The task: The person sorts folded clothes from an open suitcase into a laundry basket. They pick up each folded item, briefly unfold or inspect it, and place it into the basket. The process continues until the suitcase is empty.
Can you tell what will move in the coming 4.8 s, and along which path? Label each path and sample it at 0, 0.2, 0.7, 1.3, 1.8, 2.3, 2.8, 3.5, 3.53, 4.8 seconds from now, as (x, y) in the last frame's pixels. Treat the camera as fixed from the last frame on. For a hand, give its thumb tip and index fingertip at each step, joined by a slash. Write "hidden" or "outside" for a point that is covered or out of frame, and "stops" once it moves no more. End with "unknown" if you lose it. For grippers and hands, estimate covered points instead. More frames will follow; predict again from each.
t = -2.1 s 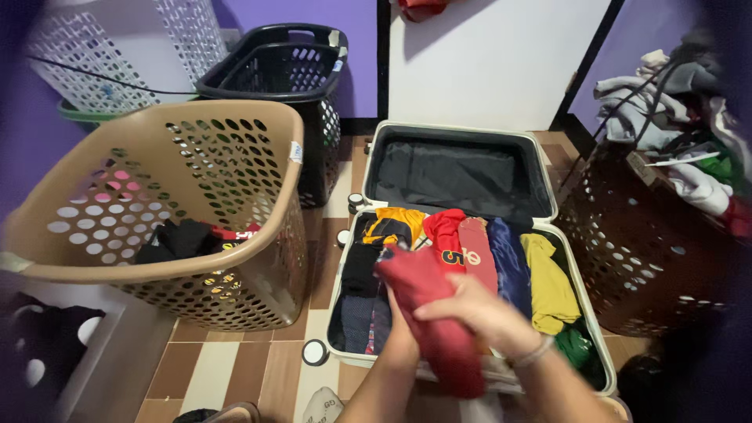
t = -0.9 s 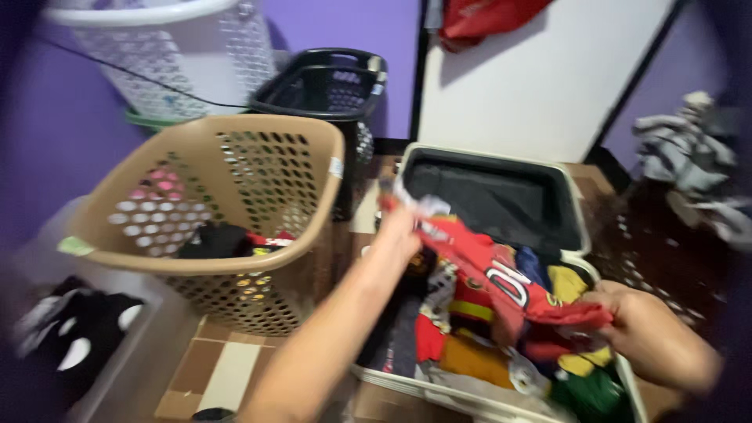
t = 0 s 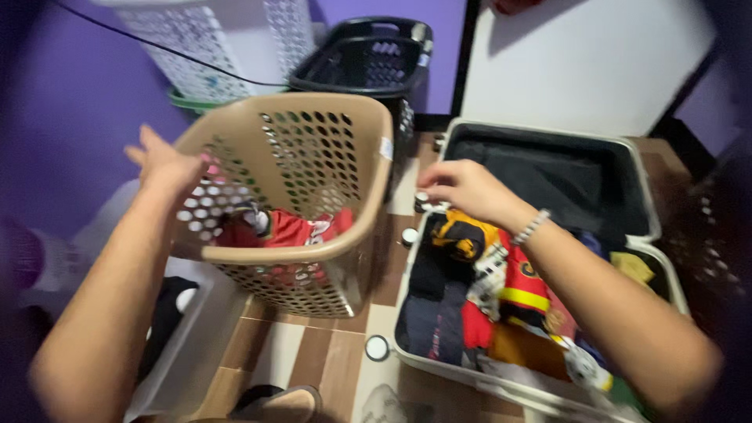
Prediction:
navy jersey with white stripe: (590, 244) (590, 244) (590, 244) (699, 290) outside outside (632, 308) (553, 275) (557, 276) (601, 304)
left hand: (209, 157)/(165, 130) (324, 161)/(311, 115) (539, 334)/(547, 327) (571, 381)/(564, 360) (586, 273)/(605, 280) (629, 311)/(624, 276) (543, 236)/(543, 213) (556, 238)/(559, 212) (559, 239)/(562, 212) (520, 262)/(515, 254)
right hand: (432, 195)/(427, 190) (529, 262)/(531, 265) (600, 368)/(604, 365) (604, 341)/(616, 343) (673, 367)/(649, 339) (658, 318)/(612, 301) (636, 298)/(590, 277) (540, 292)/(502, 297) (540, 292)/(501, 297) (682, 276)/(678, 266)

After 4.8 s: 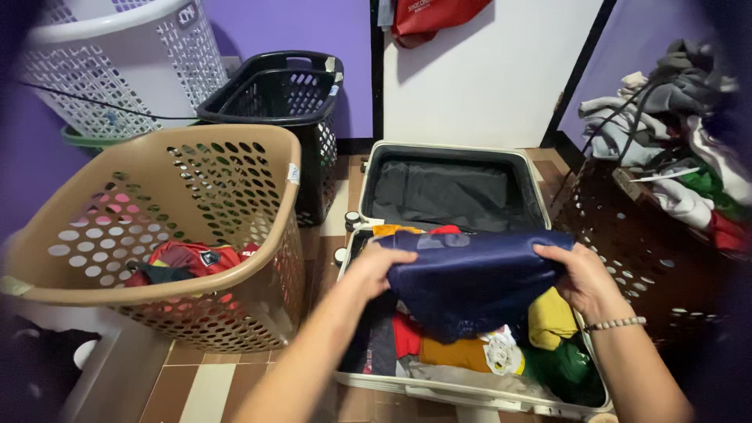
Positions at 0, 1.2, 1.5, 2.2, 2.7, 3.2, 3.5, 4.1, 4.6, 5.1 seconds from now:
navy jersey with white stripe: (470, 280) (212, 239) (199, 262) stops
pink teddy-bear print garment: (495, 282) (495, 282) (495, 282) (495, 282) (494, 261) (445, 313) (451, 310) (450, 313) (451, 285) (455, 272)
left hand: (416, 254)/(415, 249) (106, 275)/(104, 274) (230, 209)/(233, 193) (477, 376)/(468, 364) (452, 335)/(450, 333) (425, 307)/(440, 315) (431, 302)/(448, 302) (434, 288)/(436, 299) (404, 255)/(425, 262) (420, 241)/(426, 231)
right hand: (540, 249)/(539, 242) (261, 226)/(253, 216) (406, 243)/(408, 241) (511, 329)/(515, 329) (486, 305)/(494, 288) (466, 332)/(467, 326) (462, 310)/(462, 301) (455, 287)/(454, 279) (469, 236)/(460, 228) (492, 248)/(487, 243)

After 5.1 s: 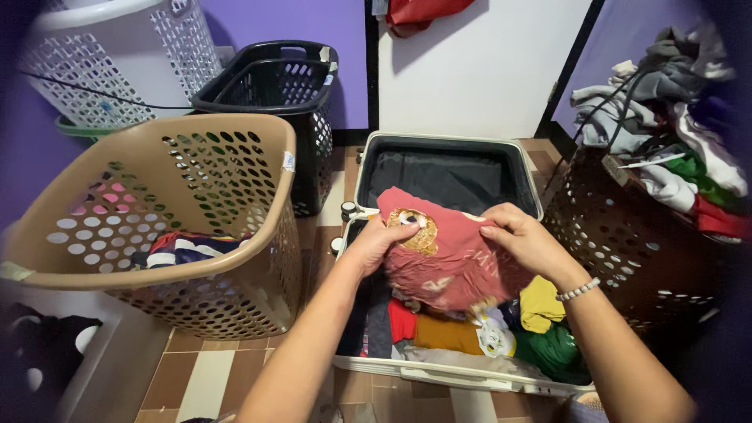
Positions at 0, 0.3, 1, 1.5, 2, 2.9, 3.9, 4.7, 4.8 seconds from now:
pink teddy-bear print garment: (449, 253) (429, 254) (458, 261) (453, 256) (436, 329) (308, 155) hidden (243, 237) (243, 237)
orange and black garment: (386, 229) (386, 229) (386, 229) (386, 229) (386, 229) (386, 229) (375, 235) (387, 216) (393, 215)
left hand: (415, 226)/(421, 216) (439, 218)/(443, 211) (400, 228)/(420, 226) (395, 221)/(403, 221) (386, 331)/(366, 311) (193, 146)/(202, 124) (284, 209)/(262, 207) (356, 228)/(349, 216) (351, 223)/(352, 241)
right hand: (486, 232)/(481, 228) (472, 270)/(473, 245) (531, 270)/(514, 249) (517, 229)/(507, 224) (473, 345)/(503, 318) (355, 136)/(342, 131) (400, 225)/(401, 227) (414, 213)/(409, 210) (428, 218)/(420, 208)

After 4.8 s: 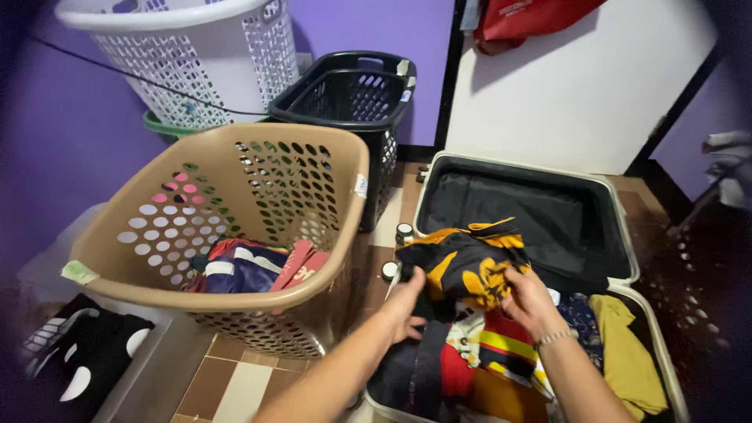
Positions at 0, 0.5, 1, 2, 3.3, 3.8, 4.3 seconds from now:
orange and black garment: (468, 266) (508, 353) (492, 370) (548, 304) outside outside outside
left hand: (420, 271)/(416, 286) (464, 312)/(465, 304) (457, 364)/(435, 350) (569, 384)/(485, 319) (699, 260)/(665, 238) unknown
right hand: (505, 271)/(496, 257) (543, 362)/(527, 339) (530, 391)/(524, 383) (635, 303)/(585, 278) unknown

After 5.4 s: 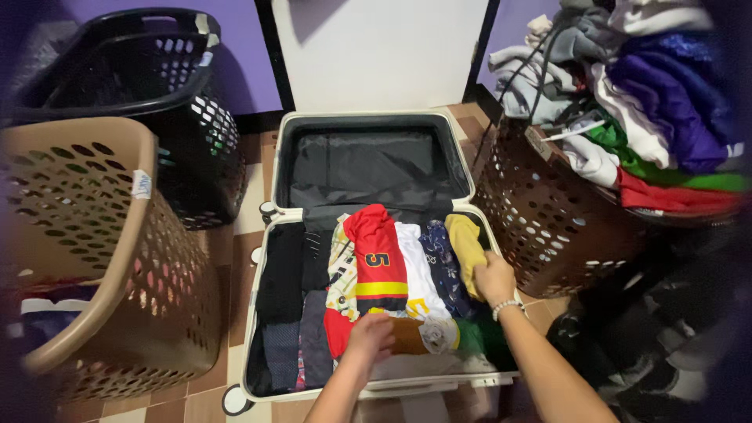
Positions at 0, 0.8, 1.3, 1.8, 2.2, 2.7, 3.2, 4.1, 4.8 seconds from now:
yellow garment: (468, 251) (347, 280) (309, 279) (242, 337) (316, 340) (294, 236) (19, 179) (55, 299) (55, 299)
left hand: (388, 323)/(389, 317) (292, 266)/(347, 254) (247, 250)/(257, 226) (259, 291)/(284, 267) (166, 270)/(240, 244) (214, 229)/(201, 184) outside outside/(25, 269) (305, 268)/(307, 254)
right hand: (479, 267)/(482, 255) (363, 276)/(366, 262) (359, 264)/(362, 236) (303, 305)/(305, 251) (373, 229)/(350, 203) (360, 237)/(358, 184) (64, 152)/(61, 123) (367, 276)/(370, 274) (374, 276)/(390, 278)

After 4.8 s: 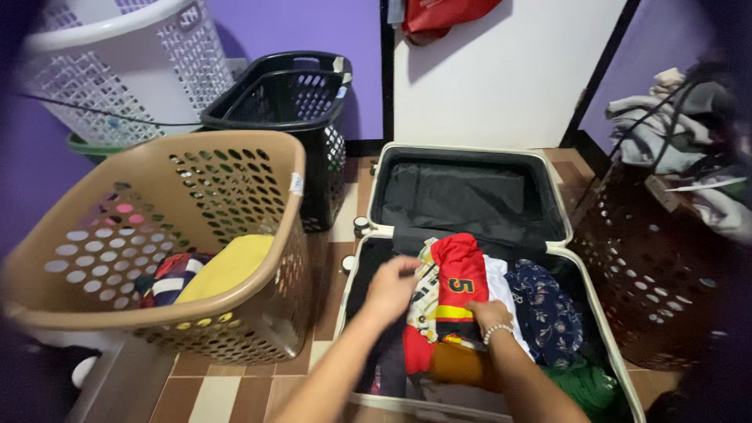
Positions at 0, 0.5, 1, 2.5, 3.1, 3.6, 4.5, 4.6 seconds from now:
red number 5 shorts with yellow stripe: (459, 284) (429, 294) (444, 339) (487, 332) (405, 280) (271, 248) (141, 298) (141, 298)
left hand: (416, 278)/(417, 265) (422, 302)/(430, 298) (416, 319)/(426, 306) (425, 282)/(437, 278) (357, 223)/(354, 195) (207, 139)/(208, 125) (273, 232)/(284, 222) (339, 252)/(346, 247)
right hand: (463, 301)/(476, 307) (430, 337)/(428, 330) (459, 327)/(456, 314) (561, 213)/(529, 214) (480, 247)/(494, 202) (403, 162)/(405, 142) (429, 273)/(431, 277) (448, 304)/(449, 311)

